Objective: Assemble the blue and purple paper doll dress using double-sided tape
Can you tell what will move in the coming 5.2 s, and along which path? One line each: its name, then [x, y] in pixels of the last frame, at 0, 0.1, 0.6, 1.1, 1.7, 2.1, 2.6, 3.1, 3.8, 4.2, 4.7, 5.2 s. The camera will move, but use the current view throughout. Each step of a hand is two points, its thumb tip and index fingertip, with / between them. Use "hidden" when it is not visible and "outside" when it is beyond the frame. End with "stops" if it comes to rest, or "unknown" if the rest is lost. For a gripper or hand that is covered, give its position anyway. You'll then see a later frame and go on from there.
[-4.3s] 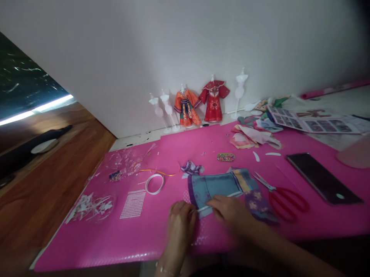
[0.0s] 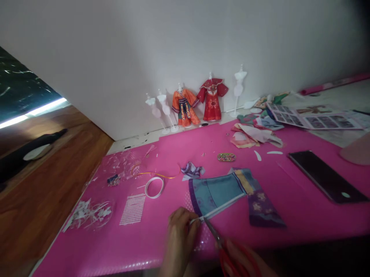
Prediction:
red-handled scissors: hidden hidden hidden [298, 206] [289, 192] [283, 189] [282, 191] [284, 193] [287, 195] stops
small coil of white double-sided tape: [193, 221] [193, 221] [174, 201] [173, 182] [173, 168] stops
left hand: [197, 218]/[199, 224] [196, 218]/[199, 223] [179, 197]/[181, 199] [175, 167]/[171, 164] [175, 171]/[174, 168] [191, 197]/[189, 200] [196, 194]/[193, 202] [196, 199]/[193, 203] [199, 206]/[193, 203] [199, 217]/[196, 224] [217, 225]/[218, 237] [219, 226]/[218, 235]

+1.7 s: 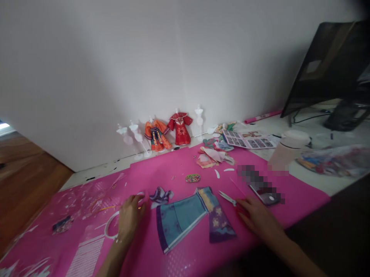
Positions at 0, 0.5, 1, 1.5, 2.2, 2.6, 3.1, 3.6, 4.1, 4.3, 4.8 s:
blue and purple doll dress: [183, 216] [183, 216] [184, 217] [184, 218] [182, 221] stops
left hand: [144, 201]/[144, 198] [158, 229]/[157, 233] [162, 224]/[159, 234] [162, 230]/[159, 235] [161, 236]/[158, 235] [160, 249]/[160, 260] [176, 253]/[179, 269] [179, 254]/[180, 266] [175, 251]/[178, 268] [179, 253]/[178, 266] [176, 250]/[178, 267]
right hand: [240, 209]/[234, 202] [237, 209]/[232, 202] [236, 210]/[233, 202] [236, 216]/[232, 206] [181, 242]/[183, 266] [178, 246]/[184, 266] [179, 246]/[184, 265] [177, 253]/[186, 269] [177, 253]/[183, 268] [177, 255]/[184, 268] [176, 256]/[181, 270]

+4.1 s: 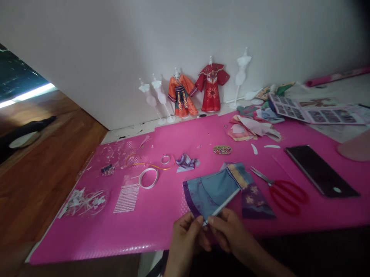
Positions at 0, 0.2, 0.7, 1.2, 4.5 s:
left hand: [206, 214]/[206, 227] [209, 217]/[206, 224] [207, 214]/[206, 226] [210, 217]/[206, 223] [197, 218]/[192, 222]
right hand: [206, 216]/[211, 227] [205, 216]/[211, 227] [205, 218]/[209, 229] [205, 216]/[209, 226] [243, 185]/[239, 202]

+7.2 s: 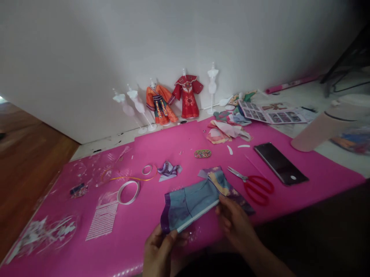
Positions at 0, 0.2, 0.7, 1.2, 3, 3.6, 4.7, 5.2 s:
left hand: [177, 227]/[176, 227] [177, 224]/[176, 216] [163, 207]/[157, 205] [210, 208]/[210, 224] [177, 217]/[191, 224] [174, 219]/[183, 226] [168, 216]/[178, 224] [166, 214]/[181, 223]
right hand: [220, 195]/[220, 208] [222, 196]/[221, 209] [217, 198]/[215, 216] [221, 204]/[223, 228] [216, 208]/[223, 228] stops

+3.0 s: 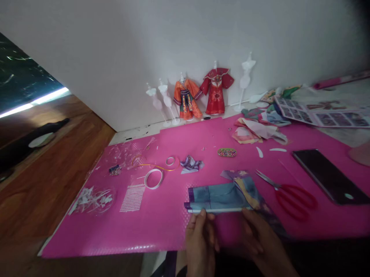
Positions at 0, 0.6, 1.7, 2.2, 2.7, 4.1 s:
left hand: [202, 208]/[213, 218] [199, 210]/[205, 219] [193, 206]/[201, 215] [191, 203]/[203, 215] [199, 206]/[212, 217] [228, 209]/[229, 228]

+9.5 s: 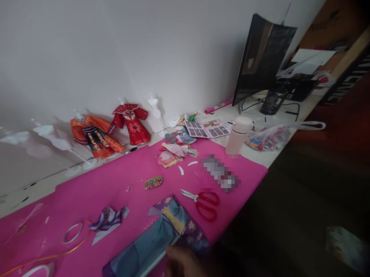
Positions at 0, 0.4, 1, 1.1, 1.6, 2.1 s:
blue and purple doll dress: [147, 245] [142, 262] [142, 260] [143, 257] [140, 261] [141, 261]
right hand: [167, 245]/[172, 264] [153, 272]/outside outside outside [162, 267]/outside [169, 256]/[176, 276]

